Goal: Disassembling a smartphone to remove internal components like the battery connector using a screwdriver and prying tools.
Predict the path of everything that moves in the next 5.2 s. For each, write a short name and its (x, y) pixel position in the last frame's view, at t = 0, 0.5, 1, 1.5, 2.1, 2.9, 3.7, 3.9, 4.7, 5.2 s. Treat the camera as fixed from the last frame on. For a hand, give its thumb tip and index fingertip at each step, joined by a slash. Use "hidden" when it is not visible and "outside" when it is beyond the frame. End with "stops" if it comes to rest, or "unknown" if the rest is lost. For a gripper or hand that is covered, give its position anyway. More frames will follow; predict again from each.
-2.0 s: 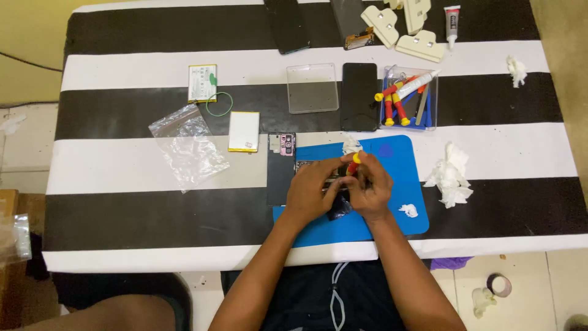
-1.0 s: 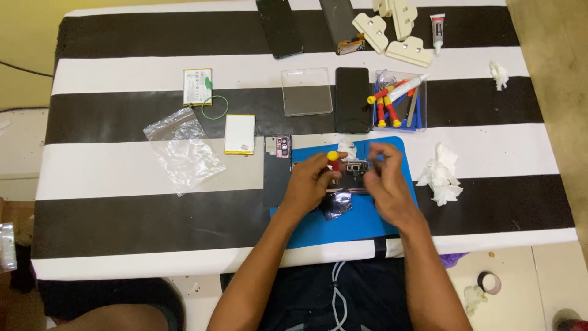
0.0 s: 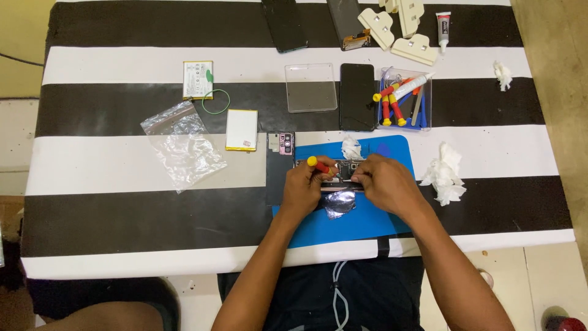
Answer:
left hand: (325, 168)/(332, 163) (322, 167)/(329, 162) (323, 169)/(328, 162) (322, 168)/(327, 162) (323, 169)/(328, 161) (322, 168)/(327, 161) (323, 168)/(327, 161) (323, 168)/(327, 161) (326, 169)/(329, 165) (323, 165)/(312, 146)
right hand: (359, 175)/(356, 179) (358, 174)/(358, 183) (359, 176)/(360, 182) (360, 178)/(360, 183) (353, 173)/(355, 177) (353, 172)/(356, 177) (355, 171)/(360, 176) (352, 167)/(357, 172) (354, 190)/(355, 185) (365, 189)/(360, 182)

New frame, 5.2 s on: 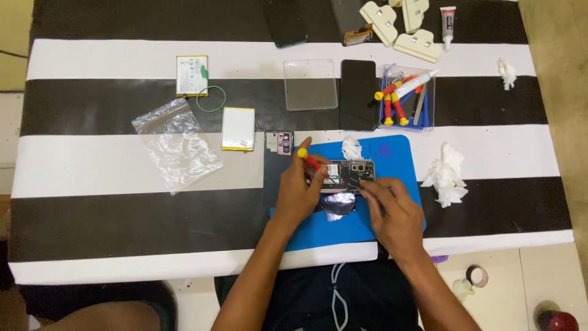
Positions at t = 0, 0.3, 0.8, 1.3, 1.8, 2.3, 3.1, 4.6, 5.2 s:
red and yellow screwdriver: (314, 163) (309, 163) (336, 143) (336, 143) (336, 143) (336, 143) (336, 143) (311, 150) (312, 152)
metal tweezers: hidden hidden hidden hidden (393, 209) (360, 184) (359, 180) (400, 177) (371, 171)
left hand: (324, 166)/(313, 145) (319, 165)/(298, 161) (349, 193)/(350, 198) (333, 129)/(318, 144) (402, 159)/(419, 125) (324, 151)/(320, 143) (316, 149)/(320, 147) (314, 156)/(300, 139) (318, 157)/(303, 142)
right hand: (367, 191)/(362, 183) (367, 199)/(354, 193) (364, 201)/(356, 197) (404, 207)/(400, 203) (388, 210)/(389, 197) (365, 185)/(359, 188) (359, 187)/(352, 186) (391, 174)/(395, 175) (368, 168)/(365, 166)

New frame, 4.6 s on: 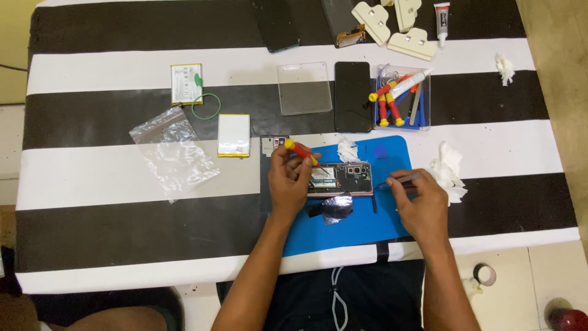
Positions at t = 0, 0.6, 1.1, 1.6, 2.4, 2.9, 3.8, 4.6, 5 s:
red and yellow screwdriver: (307, 155) (308, 158) (309, 157) (308, 157) (310, 157) (309, 158) (326, 162) stops
metal tweezers: (397, 180) (368, 174) (363, 167) (351, 167) (353, 165) (353, 165) (388, 171) stops
left hand: (310, 161)/(295, 145) (314, 162)/(299, 148) (313, 162)/(301, 148) (315, 163)/(302, 148) (316, 163)/(302, 148) (317, 164)/(303, 148) (333, 172)/(328, 151) stops
right hand: (388, 177)/(392, 178) (365, 172)/(362, 169) (361, 166)/(357, 164) (348, 169)/(347, 165) (349, 174)/(346, 169) (349, 174)/(346, 168) (380, 172)/(380, 166) stops

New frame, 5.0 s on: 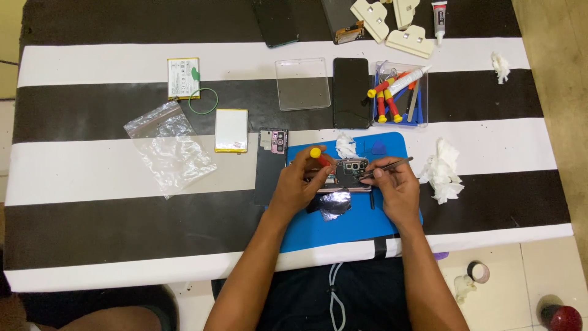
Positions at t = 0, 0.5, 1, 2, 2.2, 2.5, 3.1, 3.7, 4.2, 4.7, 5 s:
red and yellow screwdriver: (324, 161) (323, 161) (322, 160) (325, 163) (325, 163) (336, 164) (349, 166) (338, 166) (347, 161) (334, 162) (332, 159)
metal tweezers: (386, 167) (386, 167) (386, 168) (385, 168) (385, 168) (386, 167) (385, 168) (386, 169) (386, 169) (372, 181) (369, 190)
left hand: (331, 169)/(325, 147) (330, 170)/(323, 149) (328, 168)/(322, 148) (333, 172)/(328, 152) (332, 172)/(327, 151) (342, 175)/(338, 156) (360, 180)/(360, 158) (352, 183)/(342, 159) (348, 163)/(360, 154) (354, 177)/(341, 165) (347, 172)/(341, 152)
right hand: (377, 169)/(377, 164) (377, 169)/(377, 164) (377, 169)/(377, 164) (377, 169)/(377, 163) (377, 169)/(377, 164) (376, 169)/(377, 163) (377, 169)/(376, 164) (377, 169)/(376, 165) (377, 170)/(375, 165) (360, 180)/(362, 174) (360, 185)/(360, 183)

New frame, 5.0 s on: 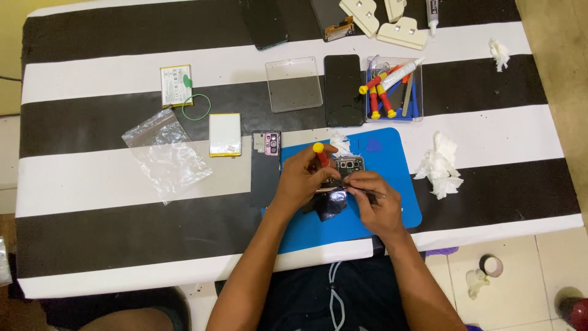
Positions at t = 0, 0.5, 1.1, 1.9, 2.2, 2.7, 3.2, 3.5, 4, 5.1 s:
red and yellow screwdriver: (323, 159) (322, 158) (312, 155) (306, 152) (305, 149) (304, 148) (304, 149) (304, 149) (304, 149) (313, 139)
metal tweezers: (362, 188) (358, 188) (352, 191) (367, 176) (369, 159) (368, 147) (364, 145) (363, 144) (363, 145) (398, 150)
left hand: (338, 172)/(332, 151) (337, 170)/(332, 149) (329, 161)/(320, 147) (312, 153)/(314, 142) (308, 151)/(312, 142) (307, 150)/(311, 142) (307, 151)/(311, 142) (307, 151)/(312, 142) (308, 151)/(312, 142) (319, 141)/(323, 138)
right hand: (353, 184)/(352, 182) (353, 184)/(352, 183) (345, 190)/(347, 187) (360, 173)/(364, 169) (365, 160)/(374, 151) (359, 151)/(367, 141) (357, 149)/(363, 138) (356, 148)/(359, 137) (364, 145)/(370, 136) (388, 155)/(395, 148)

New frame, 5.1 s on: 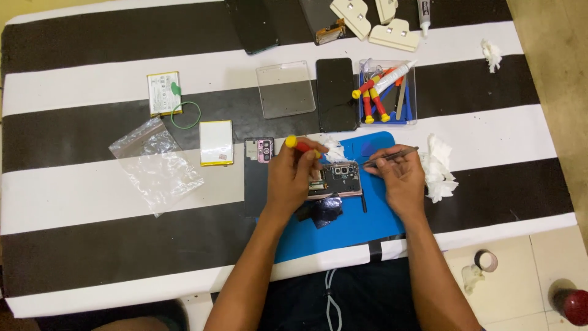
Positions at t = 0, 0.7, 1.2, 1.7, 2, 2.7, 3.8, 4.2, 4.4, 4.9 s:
red and yellow screwdriver: (305, 147) (266, 163) (357, 182) (388, 160) (384, 159) (380, 162) hidden hidden hidden hidden
crumpled white tissue: (334, 150) (334, 150) (334, 150) (334, 150) (334, 150) (334, 150) (379, 213) (403, 180) (434, 143) (406, 164)
left hand: (311, 149)/(315, 146) (264, 160)/(271, 159) (361, 204)/(353, 182) (321, 173)/(325, 161) (319, 173)/(324, 165) (319, 168)/(324, 158) (370, 210)/(380, 206) (340, 201)/(336, 174) (334, 202)/(327, 174) (327, 195)/(315, 166)
right hand: (382, 159)/(389, 152) (381, 161)/(391, 141) (357, 183)/(353, 175) (389, 162)/(410, 144) (386, 161)/(404, 147) (381, 162)/(393, 151) (385, 217)/(374, 198) (416, 190)/(403, 176) (444, 149)/(435, 136) (413, 166)/(404, 151)

